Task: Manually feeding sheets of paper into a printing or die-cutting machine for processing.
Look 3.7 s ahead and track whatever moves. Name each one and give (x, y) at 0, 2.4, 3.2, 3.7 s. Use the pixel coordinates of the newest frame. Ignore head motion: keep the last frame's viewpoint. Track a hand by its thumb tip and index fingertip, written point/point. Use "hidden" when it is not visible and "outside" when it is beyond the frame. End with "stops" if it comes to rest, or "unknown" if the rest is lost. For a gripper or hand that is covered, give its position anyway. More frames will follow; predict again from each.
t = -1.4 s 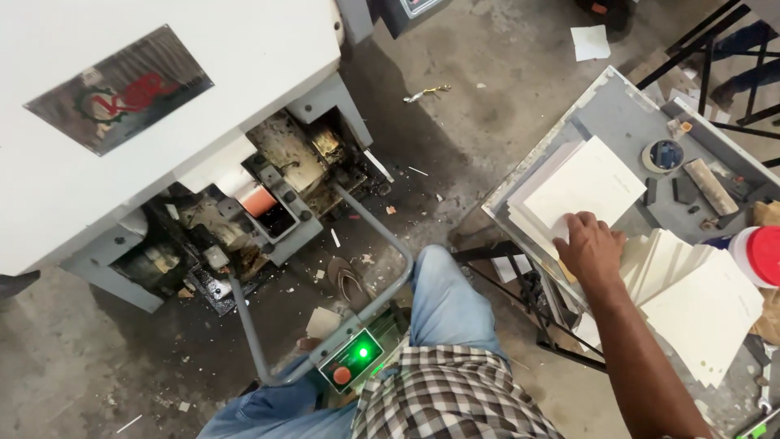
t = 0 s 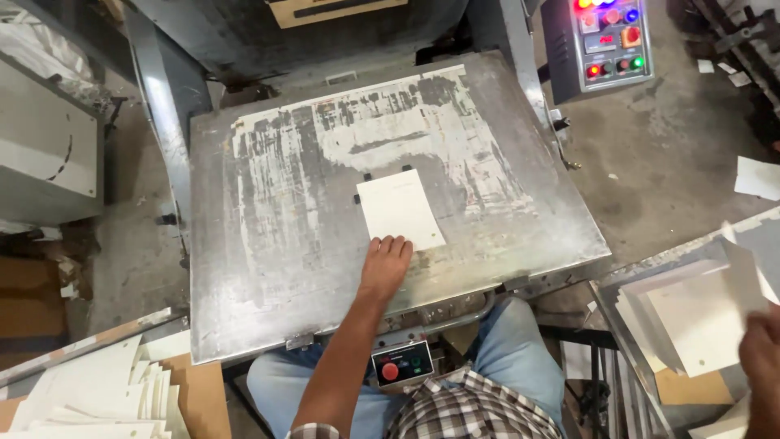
white paper sheet: (701, 320) (701, 320) (736, 304) (745, 310)
left hand: (402, 257)/(406, 245) (249, 412)/(236, 401) unknown

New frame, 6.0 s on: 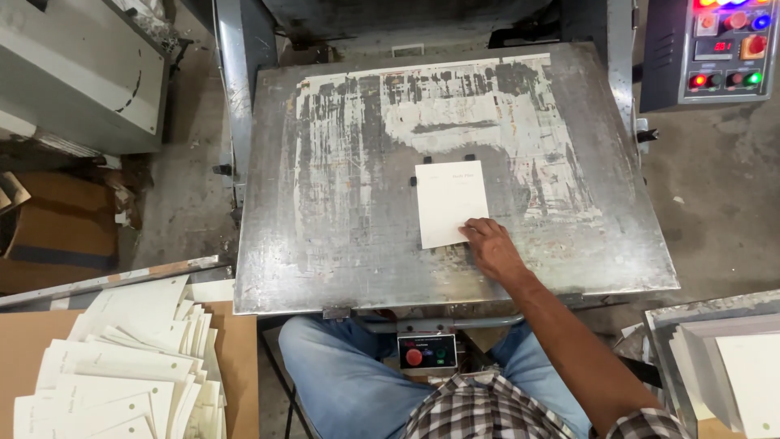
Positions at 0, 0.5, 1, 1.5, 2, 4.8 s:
white paper sheet: (452, 204) (451, 209) (453, 114) stops
white paper sheet: (753, 384) (753, 384) (753, 384) outside outside (442, 204)
right hand: (477, 246)/(464, 229) (456, 255)/(462, 223) (465, 166)/(478, 138) (662, 348)/(691, 339) (704, 392)/(742, 379) (474, 244)/(455, 226)

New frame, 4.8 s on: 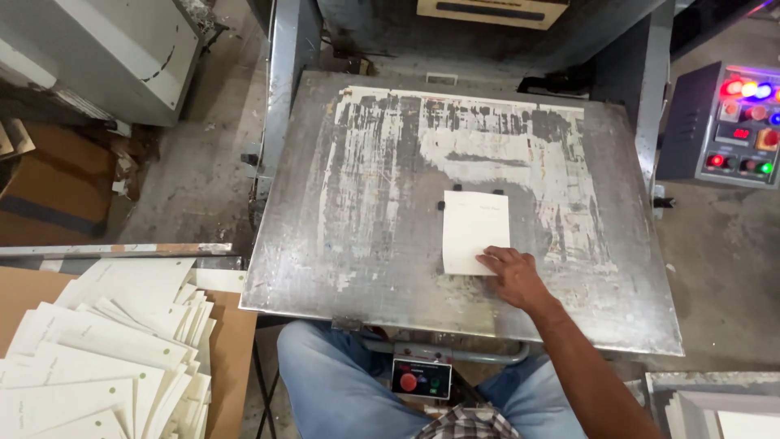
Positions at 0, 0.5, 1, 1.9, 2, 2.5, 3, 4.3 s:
white paper sheet: (475, 232) (487, 230) hidden hidden hidden (506, 168) (464, 231) outside
white paper sheet: (751, 427) hidden hidden outside outside outside outside (474, 237)
right hand: (497, 275)/(481, 255) (477, 239)/(489, 218) (527, 182)/(540, 155) outside outside outside outside (497, 282)/(481, 265)

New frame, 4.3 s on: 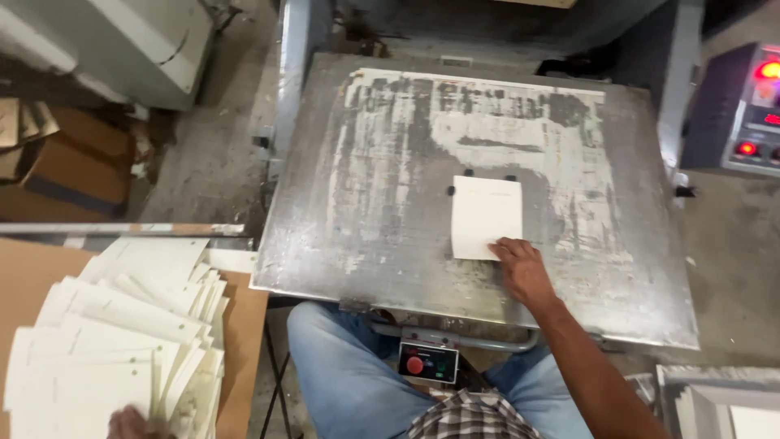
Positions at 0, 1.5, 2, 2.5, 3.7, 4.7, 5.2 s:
white paper sheet: (486, 217) hidden hidden hidden (444, 191) (65, 353) hidden
white paper sheet: (756, 423) (756, 423) outside outside (701, 291) (451, 209) (453, 219)
left hand: (154, 427)/(136, 407) (322, 331)/(325, 311) unknown
right hand: (508, 263)/(493, 246) (553, 296)/(558, 287) (663, 426)/(727, 424) outside (681, 355)/(679, 344) (471, 261)/(461, 237) (446, 248)/(463, 217)

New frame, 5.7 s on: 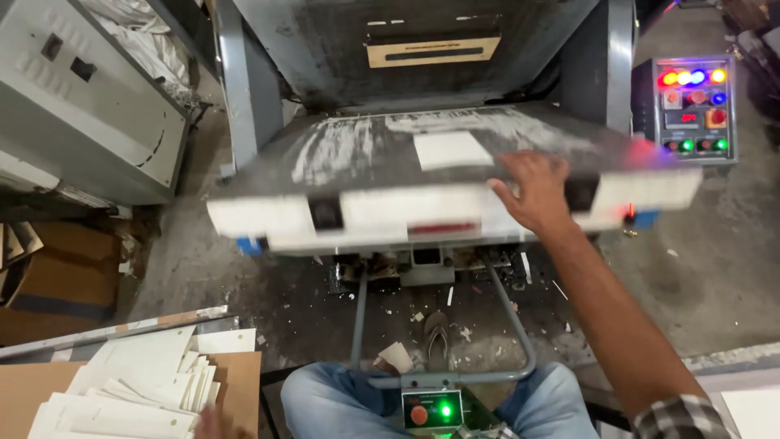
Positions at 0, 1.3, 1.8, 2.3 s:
white paper sheet: (452, 150) hidden (454, 219) (452, 250)
white paper sheet: (753, 415) (749, 407) (779, 415) (702, 335)
left hand: (249, 438)/(232, 414) (353, 373)/(359, 354) (457, 274)/(455, 252) (454, 292)/(466, 273)
right hand: (492, 184)/(502, 156) outside/(741, 420) outside/(749, 429) (702, 346)/(693, 356)

